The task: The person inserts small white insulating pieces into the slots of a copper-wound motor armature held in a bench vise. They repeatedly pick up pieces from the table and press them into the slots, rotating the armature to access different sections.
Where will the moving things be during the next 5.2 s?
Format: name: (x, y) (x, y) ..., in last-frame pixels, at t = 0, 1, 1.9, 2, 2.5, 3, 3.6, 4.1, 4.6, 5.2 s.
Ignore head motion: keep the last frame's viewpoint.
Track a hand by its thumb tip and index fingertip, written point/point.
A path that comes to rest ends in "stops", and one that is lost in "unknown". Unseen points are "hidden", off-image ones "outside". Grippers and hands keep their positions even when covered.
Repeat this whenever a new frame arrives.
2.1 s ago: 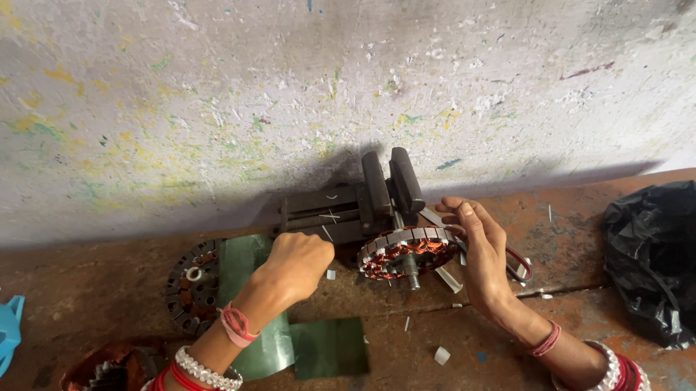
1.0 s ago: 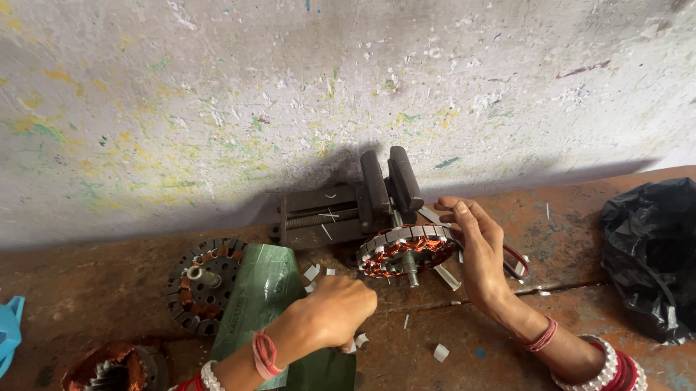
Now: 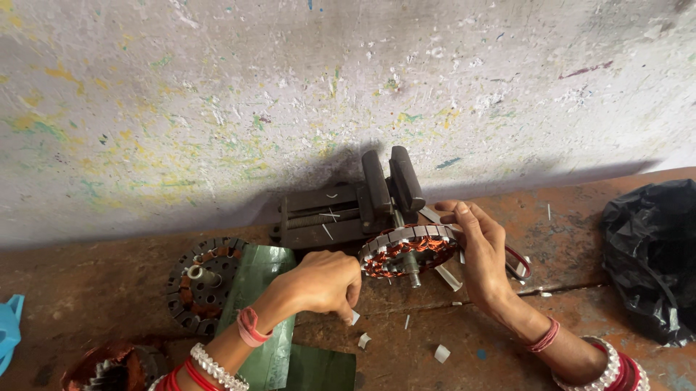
small white insulating piece: (355, 317) (340, 291) (336, 283) (335, 283) (409, 262) (415, 264) (418, 261) (424, 264) hidden hidden
left hand: (347, 325)/(345, 305) (326, 277)/(333, 275) (326, 294)/(328, 287) (325, 276)/(330, 280) (404, 257)/(404, 235) (407, 257)/(409, 240) (412, 270)/(398, 264) (391, 276)/(397, 270) (404, 271)/(402, 271) (416, 269)/(402, 277)
right hand: (463, 208)/(439, 211) (463, 208)/(438, 212) (464, 208)/(444, 210) (466, 211)/(450, 208) (415, 288)/(429, 257) (414, 277)/(421, 249) (418, 274)/(421, 246) (420, 272)/(424, 255) stops

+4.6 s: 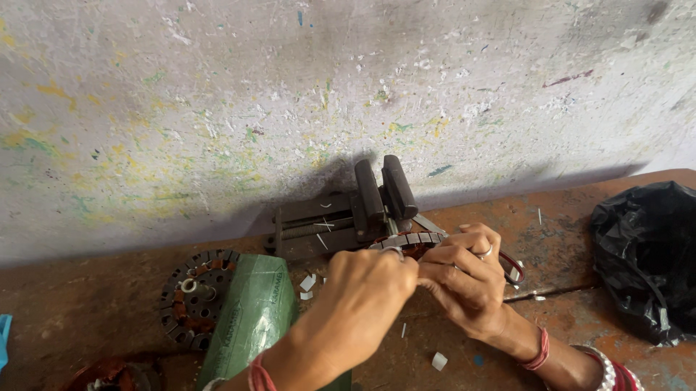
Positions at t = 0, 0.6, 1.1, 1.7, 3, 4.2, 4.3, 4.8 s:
left hand: (397, 281)/(395, 282) (409, 279)/(396, 287) (416, 265)/(416, 263) (409, 290)/(406, 283) (413, 276)/(411, 265) (415, 269)/(413, 265) (417, 267)/(416, 267) (417, 267)/(417, 272)
right hand: (411, 282)/(417, 268) (414, 280)/(421, 268) (416, 281)/(441, 254) (425, 270)/(430, 259) (415, 282)/(425, 258) (420, 276)/(424, 255) (417, 279)/(428, 250) (420, 279)/(427, 257)

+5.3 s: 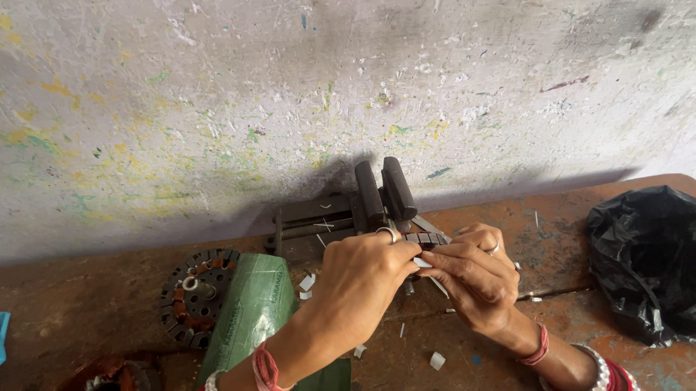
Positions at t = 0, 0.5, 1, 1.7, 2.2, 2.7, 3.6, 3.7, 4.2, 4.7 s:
left hand: (416, 266)/(411, 259) (400, 272)/(405, 265) (407, 256)/(398, 262) (418, 260)/(409, 257) (413, 264)/(403, 258) (416, 270)/(407, 254) (405, 270)/(405, 274) (405, 272)/(406, 274) (413, 263)/(403, 265) (414, 265)/(406, 263)

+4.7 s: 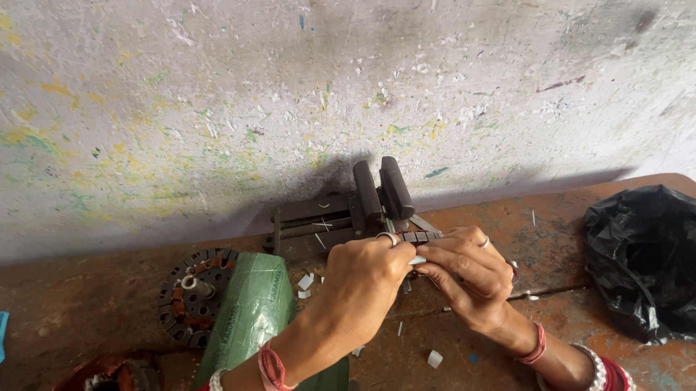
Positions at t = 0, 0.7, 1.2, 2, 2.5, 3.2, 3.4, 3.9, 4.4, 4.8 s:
small white insulating piece: (418, 260) (416, 257) (414, 255) (421, 264) (421, 259) (419, 261) (414, 256) (420, 264) (438, 246) (436, 262)
copper-wound motor armature with white slot inserts: (414, 242) (414, 242) (414, 242) (414, 242) (414, 242) (414, 242) (414, 242) (414, 242) (412, 259) (413, 262)
left hand: (413, 264)/(405, 263) (407, 269)/(409, 266) (415, 260)/(397, 263) (406, 271)/(407, 273) (419, 264)/(406, 263) (406, 262)/(403, 265) (412, 264)/(398, 264) (412, 269)/(409, 244) (408, 254)/(404, 230) (416, 255)/(419, 231)
right hand: (419, 266)/(423, 250) (420, 267)/(425, 262) (420, 263)/(427, 244) (423, 262)/(427, 254) (420, 271)/(429, 247) (421, 264)/(425, 254) (423, 267)/(430, 242) (428, 271)/(433, 262) (453, 246)/(451, 244) (453, 258)/(448, 256)

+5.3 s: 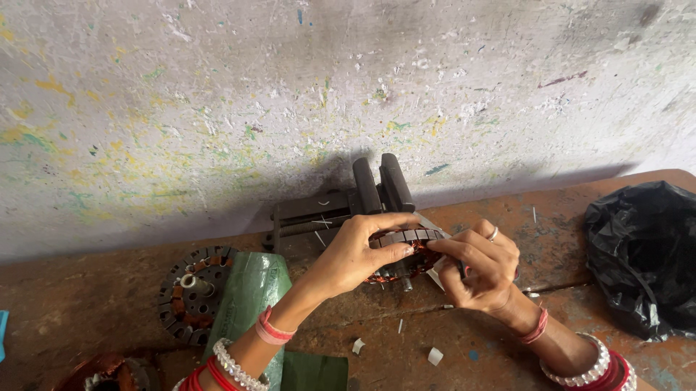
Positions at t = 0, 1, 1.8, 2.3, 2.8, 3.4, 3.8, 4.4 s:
small white insulating piece: hidden hidden (441, 252) (439, 235) (422, 247) (419, 247) stops
right hand: (453, 255)/(436, 239) (447, 257)/(432, 238) (457, 243)/(447, 239) (442, 239)/(443, 234) (427, 258)/(432, 248) (426, 256)/(426, 252) (424, 256)/(426, 247) (422, 256)/(422, 242)

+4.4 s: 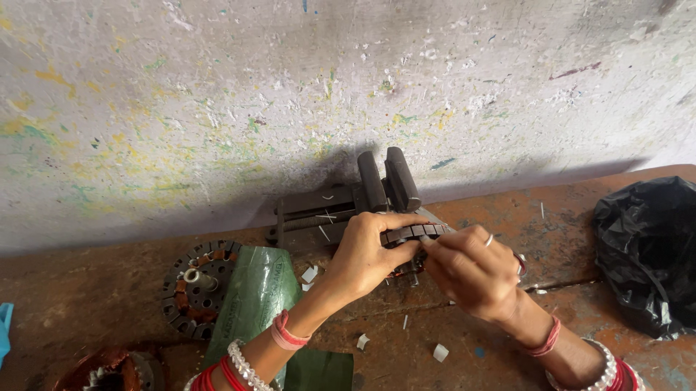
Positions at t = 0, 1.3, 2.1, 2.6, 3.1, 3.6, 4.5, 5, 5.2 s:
left hand: (421, 241)/(430, 218) (415, 238)/(427, 220) (416, 245)/(425, 223) outside/(454, 378) outside (427, 340)/(436, 338) (412, 247)/(423, 230) stops

